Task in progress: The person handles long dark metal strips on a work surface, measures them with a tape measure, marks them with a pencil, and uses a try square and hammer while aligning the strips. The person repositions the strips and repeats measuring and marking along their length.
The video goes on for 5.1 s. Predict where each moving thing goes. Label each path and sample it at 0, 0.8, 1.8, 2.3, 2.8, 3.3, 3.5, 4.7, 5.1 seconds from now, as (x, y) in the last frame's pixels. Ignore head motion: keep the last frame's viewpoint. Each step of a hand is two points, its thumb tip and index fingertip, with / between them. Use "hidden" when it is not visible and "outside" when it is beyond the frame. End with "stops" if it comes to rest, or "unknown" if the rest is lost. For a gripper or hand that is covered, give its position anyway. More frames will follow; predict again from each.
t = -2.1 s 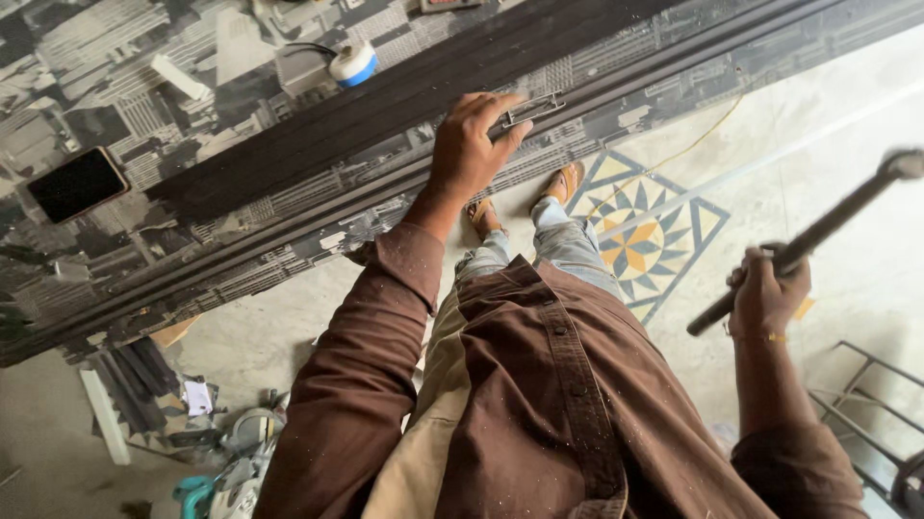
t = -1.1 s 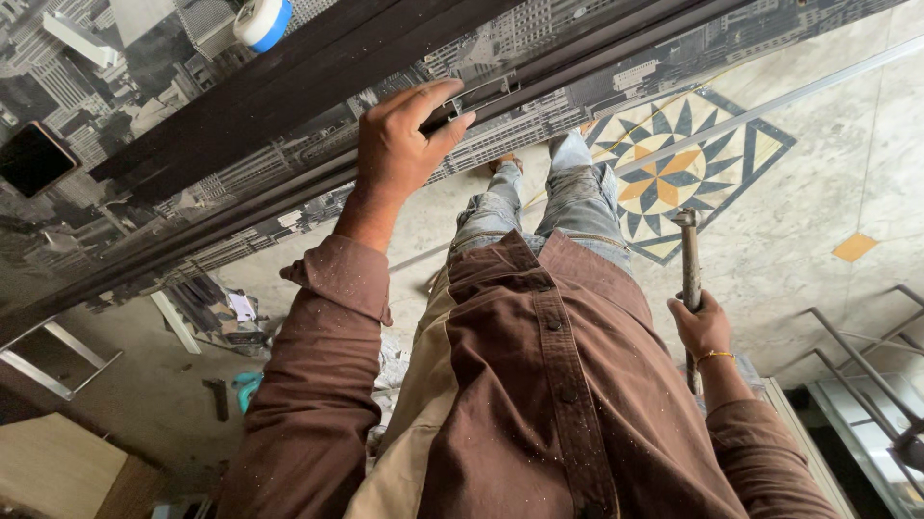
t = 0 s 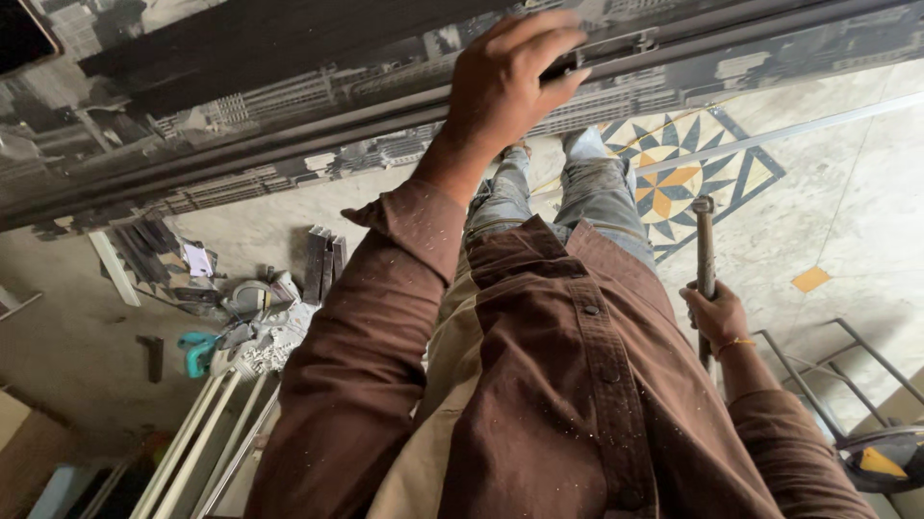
hammer with wooden handle: (706, 271) (687, 267) (767, 189) (822, 169) (767, 169) (750, 200) stops
short dark metal profile piece: (599, 53) (570, 59) (580, 55) (610, 36) (608, 43) (610, 57) (589, 44) (577, 79) (576, 78)
left hand: (582, 73)/(575, 37) (564, 76)/(563, 36) (575, 70)/(569, 31) (596, 58)/(588, 23) (594, 64)/(590, 23) (590, 68)/(585, 28) (589, 74)/(580, 35) (562, 92)/(564, 64) (563, 92)/(565, 64)
right hand: (684, 291)/(688, 293) (667, 278)/(674, 274) (737, 241)/(749, 230) (728, 203)/(753, 179) (727, 219)/(745, 207) (717, 235)/(728, 230) (714, 237)/(722, 236) (730, 225)/(733, 229) (724, 228)/(729, 234)

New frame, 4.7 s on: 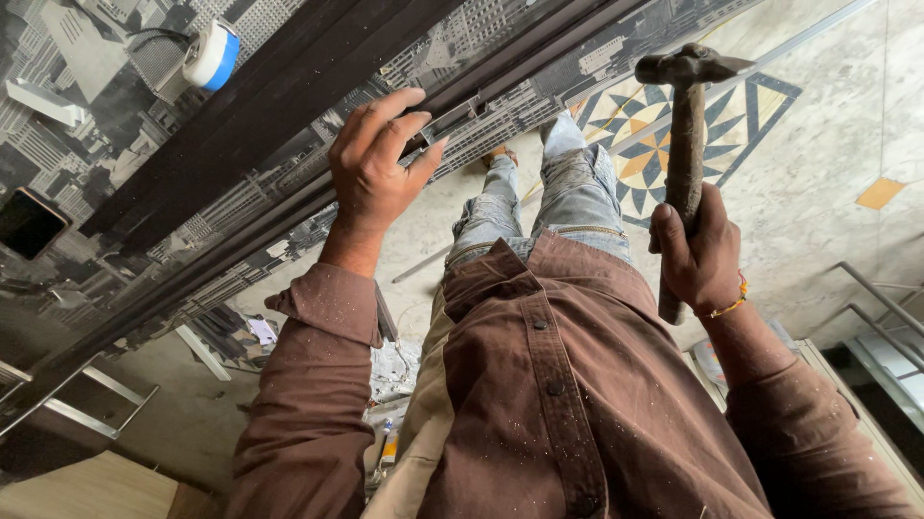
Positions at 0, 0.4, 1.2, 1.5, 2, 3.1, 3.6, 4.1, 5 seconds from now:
hammer with wooden handle: (684, 170) (678, 173) (670, 172) (669, 171) (593, 168) (573, 71) (483, 32) (533, 75) (764, 148)
short dark metal profile piece: (446, 121) (446, 121) (449, 120) (452, 116) (467, 103) (461, 108) (432, 100) (487, 149) (440, 109)
left hand: (441, 135)/(424, 116) (443, 134)/(426, 115) (445, 134)/(427, 113) (447, 133)/(429, 113) (458, 120)/(439, 102) (461, 126)/(441, 101) (463, 117)/(440, 101) (490, 175)/(451, 132) (435, 129)/(414, 96)
right hand: (660, 203)/(672, 203) (654, 208)/(669, 210) (648, 211)/(662, 204) (645, 208)/(661, 197) (594, 232)/(613, 200) (538, 137)/(558, 90) (466, 108)/(464, 40) (511, 174)/(515, 121) (687, 191)/(725, 171)

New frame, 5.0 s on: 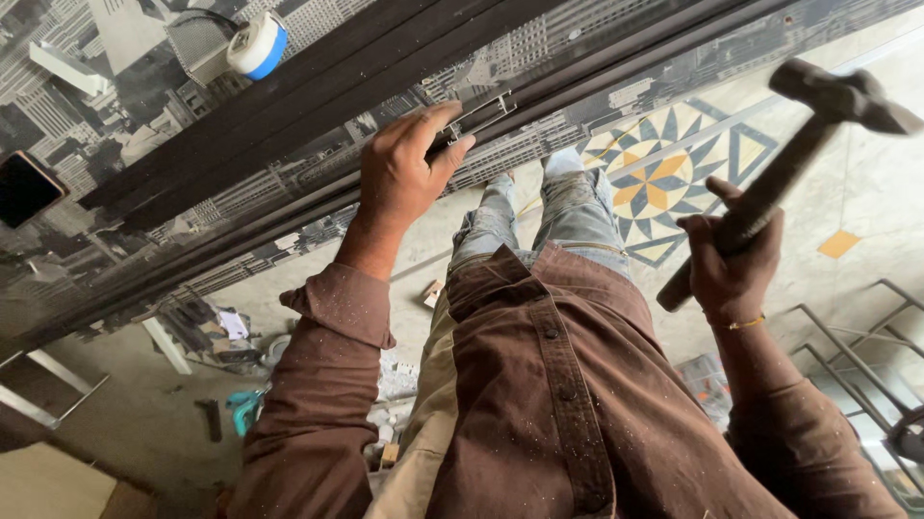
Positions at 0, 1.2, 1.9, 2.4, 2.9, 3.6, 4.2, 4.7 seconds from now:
hammer with wooden handle: (768, 187) (701, 243) (697, 243) (693, 246) (681, 221) (658, 212) (677, 215) (679, 240)
short dark metal profile piece: (476, 120) (476, 125) (482, 119) (484, 115) (500, 96) (524, 79) (517, 90) (468, 101)
left hand: (469, 138)/(454, 105) (464, 142)/(453, 109) (473, 137)/(462, 105) (475, 132)/(462, 102) (490, 118)/(475, 89) (513, 104)/(494, 73) (505, 106)/(488, 76) (481, 120)/(465, 90)
right hand: (694, 220)/(731, 205) (673, 263)/(689, 249) (671, 263)/(687, 248) (668, 264)/(681, 251) (661, 254)/(682, 242) (587, 245)/(615, 224) (648, 241)/(668, 240) (656, 260)/(667, 263)

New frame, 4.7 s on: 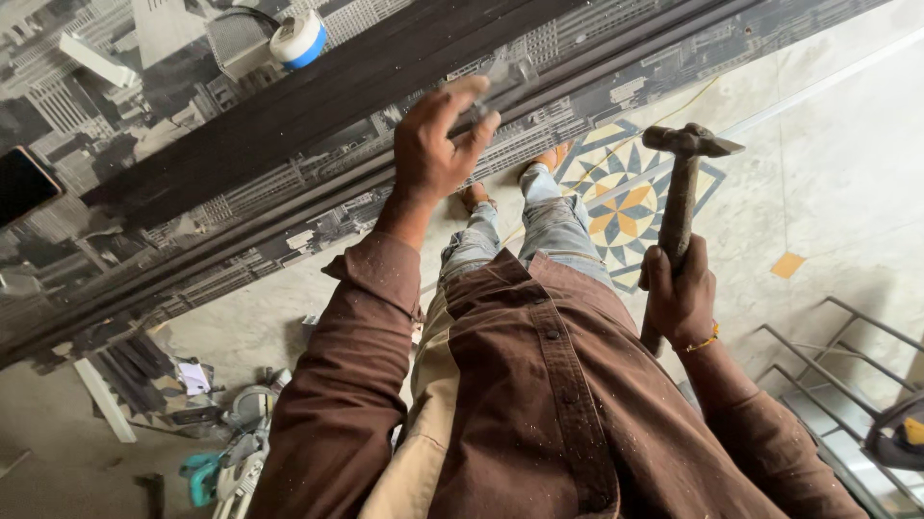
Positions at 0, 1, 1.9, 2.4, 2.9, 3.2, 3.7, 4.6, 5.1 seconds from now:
hammer with wooden handle: (674, 228) (679, 220) (668, 205) (579, 184) (642, 187) (680, 216) (754, 40) outside outside
short dark metal profile piece: (488, 101) (499, 128) (506, 124) (509, 118) (537, 104) (543, 110) (473, 82) outside outside
pair of long dark metal strips: (502, 115) (502, 115) (502, 115) (502, 115) (502, 115) (502, 115) (502, 115) (502, 115) (492, 146)
left hand: (499, 117)/(485, 92) (484, 143)/(477, 123) (496, 137)/(485, 117) (517, 126)/(503, 106) (528, 123)/(513, 102) (521, 129)/(512, 105) (493, 93)/(469, 65) outside (454, 184)/(454, 154)
right hand: (656, 247)/(665, 250) (656, 242)/(662, 249) (649, 238)/(664, 224) (588, 221)/(608, 199) (631, 222)/(652, 212) (663, 246)/(673, 249) (747, 116)/(786, 48) (632, 72)/outside (648, 94)/(634, 68)

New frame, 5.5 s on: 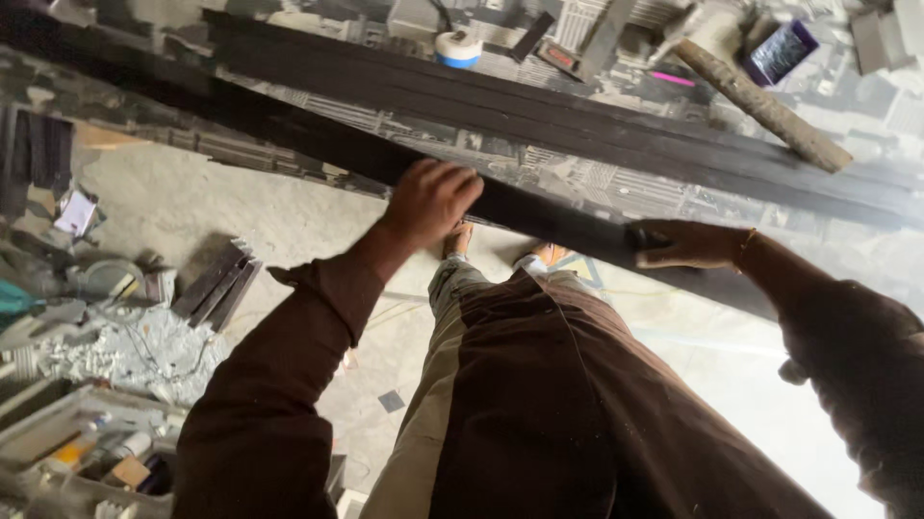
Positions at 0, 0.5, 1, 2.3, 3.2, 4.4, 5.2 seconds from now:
pair of long dark metal strips: (527, 213) (541, 199) (550, 204) (448, 148) (417, 173) (490, 161) (490, 161)
blue and white tape measure: (459, 49) (459, 49) (459, 49) (459, 49) (459, 49) (473, 44) (483, 270)
left hand: (466, 199)/(476, 185) (468, 189)/(481, 165) (457, 198)/(468, 165) (271, 103)/(213, 67) (7, 68)/outside outside (500, 264)/(487, 236)
right hand: (637, 267)/(630, 229) (656, 237)/(650, 214) (643, 224)/(636, 208) (502, 191)/(513, 157) (429, 187)/(434, 159) (472, 61)/(503, 20) (501, 297)/(529, 217)

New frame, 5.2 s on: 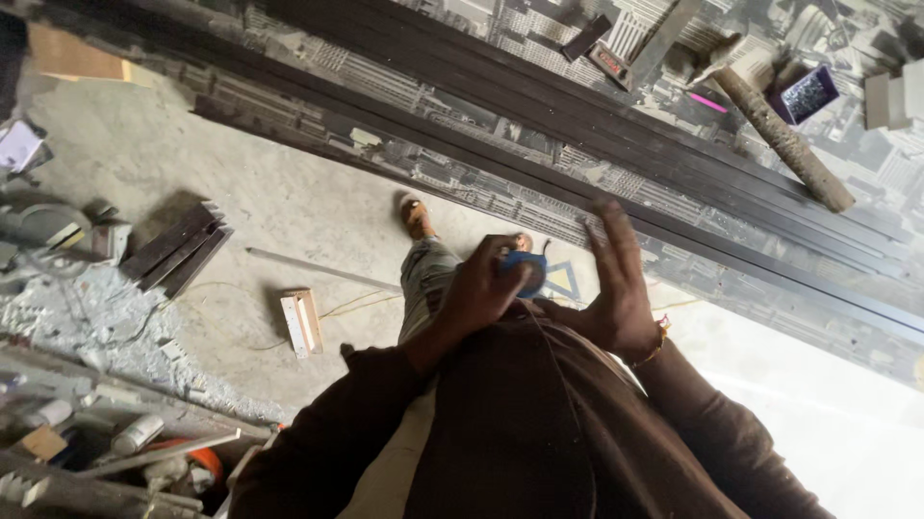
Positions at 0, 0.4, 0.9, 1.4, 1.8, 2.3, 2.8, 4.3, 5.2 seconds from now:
blue and white tape measure: (523, 271) (660, 277) (676, 258) (691, 240) (691, 247) (649, 240) (649, 244) (719, 280) (731, 283)
left hand: (528, 267)/(516, 236) (457, 225)/(457, 202) (116, 18)/(123, 15) outside/(155, 11) outside/(156, 13) (280, 69)/(251, 59) (486, 168)/(499, 150) (649, 277)/(696, 259) (644, 269)/(706, 261)
right hand: (537, 301)/(590, 222) (656, 294)/(655, 259) (719, 250)/(719, 249) (667, 215)/(662, 215) (667, 217)/(663, 220) (633, 229)/(644, 238) (625, 243)/(638, 244) (695, 278)/(726, 270) unknown

